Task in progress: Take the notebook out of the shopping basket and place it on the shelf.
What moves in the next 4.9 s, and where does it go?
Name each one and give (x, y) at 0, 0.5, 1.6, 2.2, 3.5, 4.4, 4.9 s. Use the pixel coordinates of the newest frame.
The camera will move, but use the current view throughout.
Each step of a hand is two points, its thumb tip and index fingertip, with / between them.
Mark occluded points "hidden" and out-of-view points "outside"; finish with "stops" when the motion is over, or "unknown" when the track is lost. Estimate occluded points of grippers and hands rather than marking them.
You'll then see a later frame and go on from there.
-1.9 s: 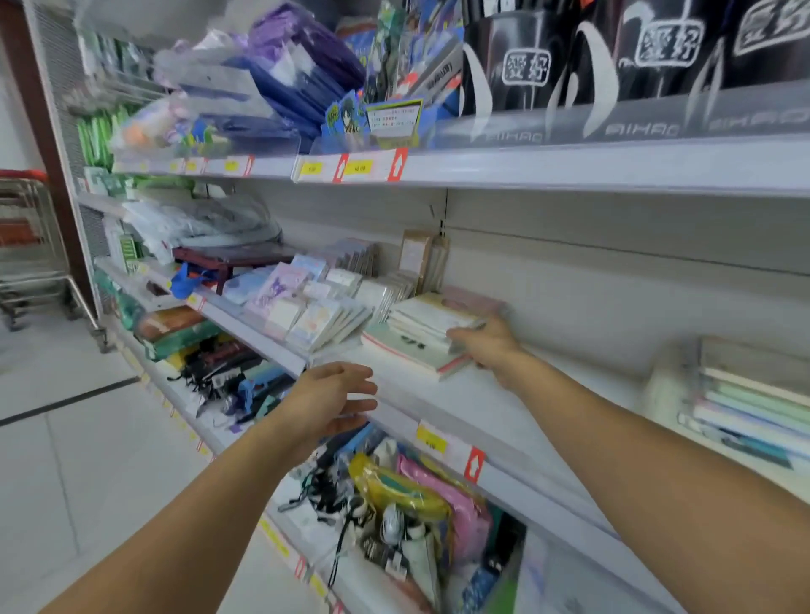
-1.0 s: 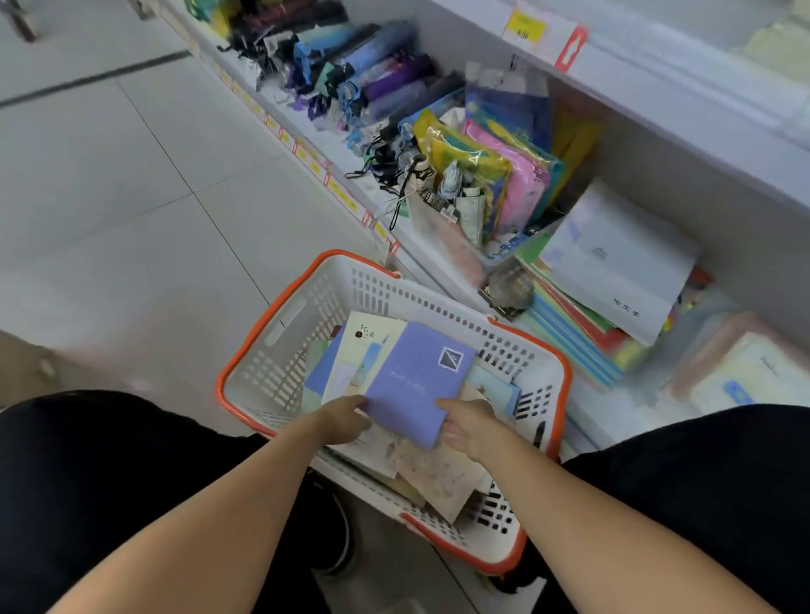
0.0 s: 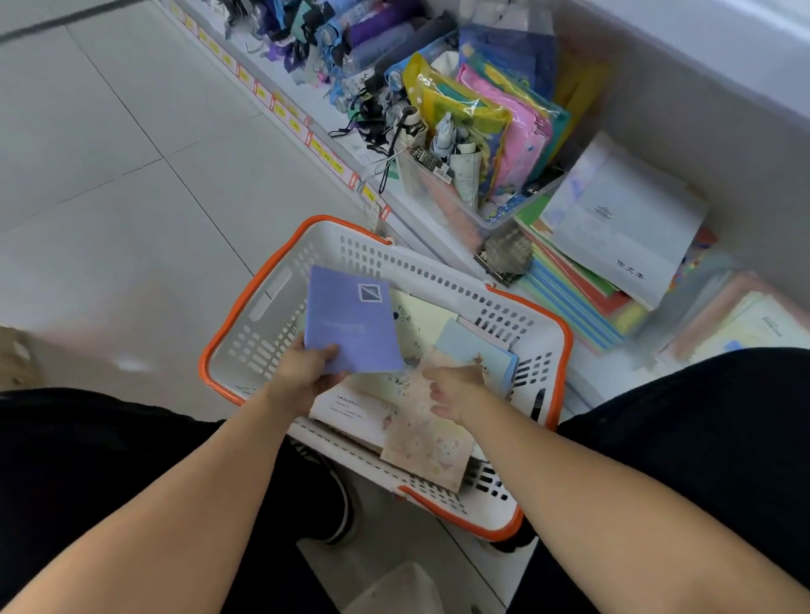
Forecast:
purple notebook with stamp design: (353, 322) (345, 318) (346, 315) (331, 254) hidden hidden hidden
beige bear-patterned notebook: (430, 428) (435, 421) (439, 420) (443, 275) outside hidden hidden
left hand: (338, 346)/(334, 331) (330, 341)/(326, 326) (333, 337)/(326, 319) (318, 281)/(310, 255) outside (389, 348)/(375, 342) (409, 376)/(392, 373)
right hand: (420, 373)/(434, 380) (447, 397)/(486, 377) (451, 403)/(458, 402) (472, 248)/(460, 238) outside (453, 368)/(455, 369) (469, 386)/(480, 393)

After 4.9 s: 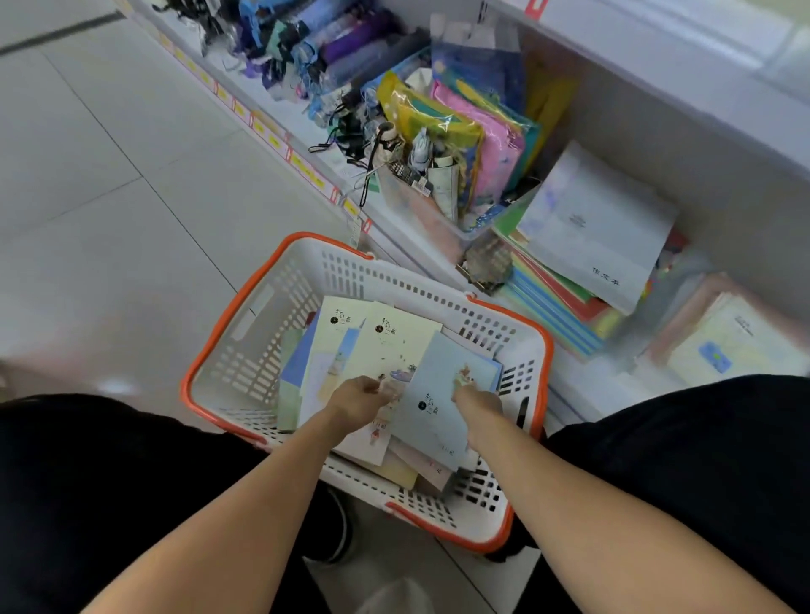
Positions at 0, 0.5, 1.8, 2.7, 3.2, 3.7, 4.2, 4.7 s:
grey-blue illustrated notebook: (443, 399) (374, 361) (353, 355) outside hidden hidden hidden hidden
blue and white rabbit notebook: (494, 375) (451, 399) (469, 386) outside outside outside outside hidden
left hand: (394, 390)/(378, 386) (353, 379)/(349, 371) (325, 381)/(332, 369) (420, 7)/outside outside outside (379, 110)/(382, 126) (339, 381)/(328, 382)
right hand: (454, 397)/(466, 402) (458, 391)/(470, 388) (500, 364)/(495, 377) (528, 33)/(513, 7) outside outside outside (398, 377)/(410, 387)

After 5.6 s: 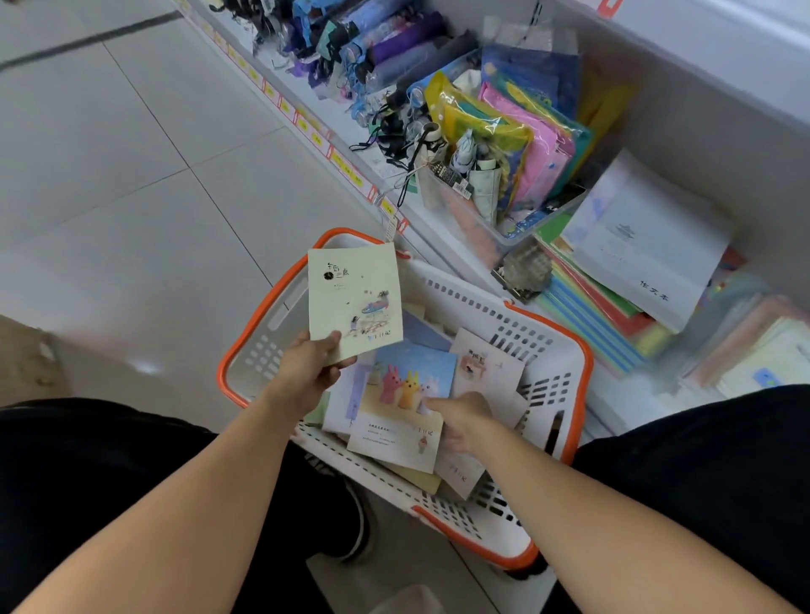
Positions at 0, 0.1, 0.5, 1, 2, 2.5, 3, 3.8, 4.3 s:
pale green illustrated notebook: (356, 301) (356, 305) (330, 284) (401, 217) hidden hidden hidden hidden hidden
blue and white rabbit notebook: (404, 405) (397, 407) (460, 307) (466, 241) outside outside outside hidden hidden
pale pink illustrated notebook: (481, 380) (481, 380) (481, 380) (481, 380) hidden hidden hidden (467, 394) (450, 385)
left hand: (338, 335)/(336, 325) (337, 339)/(336, 330) (319, 319)/(312, 308) (415, 266)/(417, 262) outside outside outside (377, 387)/(348, 370) (382, 369)/(347, 355)
right hand: (420, 403)/(438, 412) (420, 417)/(429, 420) (499, 301)/(482, 295) (493, 245)/(501, 242) outside outside outside (454, 419)/(507, 421) (455, 422)/(460, 424)

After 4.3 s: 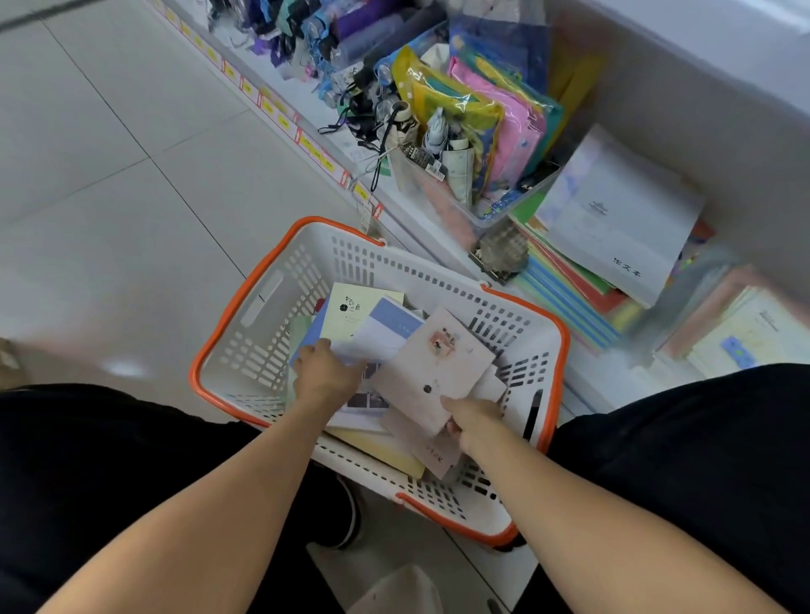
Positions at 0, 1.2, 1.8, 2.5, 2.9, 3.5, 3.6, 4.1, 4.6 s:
pale pink illustrated notebook: (433, 370) (413, 362) (401, 249) hidden hidden outside outside hidden hidden
pale pink illustrated notebook: (433, 439) (456, 403) (495, 315) hidden hidden hidden hidden hidden hidden
left hand: (362, 359)/(326, 347) (375, 395)/(373, 378) (361, 276)/(358, 259) outside outside outside outside (360, 288)/(356, 286) (340, 385)/(312, 382)
right hand: (438, 406)/(443, 408) (463, 404)/(464, 391) (456, 275)/(443, 250) outside outside outside outside (419, 254)/(428, 268) (416, 391)/(433, 391)

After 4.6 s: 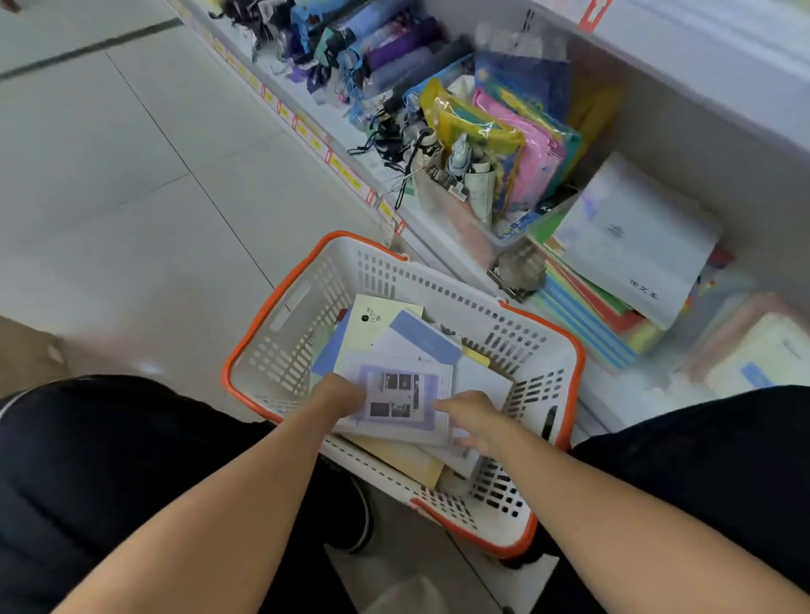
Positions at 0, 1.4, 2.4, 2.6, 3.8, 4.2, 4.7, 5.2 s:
white notebook with lavender photo panel: (394, 398) (432, 347) (340, 353) (349, 349) (412, 342) (477, 205) outside outside
white notebook with blue top band: (418, 344) (418, 344) (413, 368) (415, 361) (460, 262) (474, 329) outside outside
left hand: (360, 391)/(332, 388) (393, 326)/(365, 322) (336, 349)/(328, 354) (345, 348)/(340, 353) (395, 342)/(409, 334) (438, 208)/(395, 142) outside outside
right hand: (432, 401)/(448, 403) (477, 308)/(470, 312) (411, 387)/(416, 395) (415, 386)/(425, 396) (476, 281)/(439, 294) (487, 199)/(485, 172) outside outside

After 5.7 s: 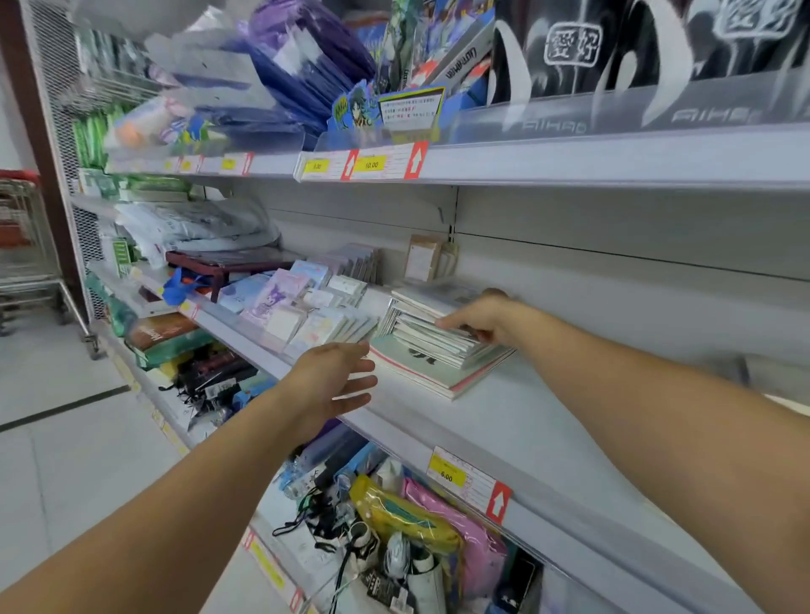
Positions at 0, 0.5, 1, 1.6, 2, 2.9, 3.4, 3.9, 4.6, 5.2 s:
white notebook with lavender photo panel: (443, 300) hidden hidden hidden (461, 345) hidden hidden hidden hidden hidden
pale green illustrated notebook: outside outside outside outside (377, 536) (445, 291) (470, 325) hidden hidden hidden
left hand: (367, 343)/(371, 350) outside outside outside (306, 598)/(309, 564) (361, 381)/(368, 379) (352, 592)/(356, 596) outside outside outside
right hand: (434, 328)/(461, 322) outside outside outside (435, 608)/(409, 603) (457, 304)/(457, 311) (420, 470)/(417, 482) outside outside outside

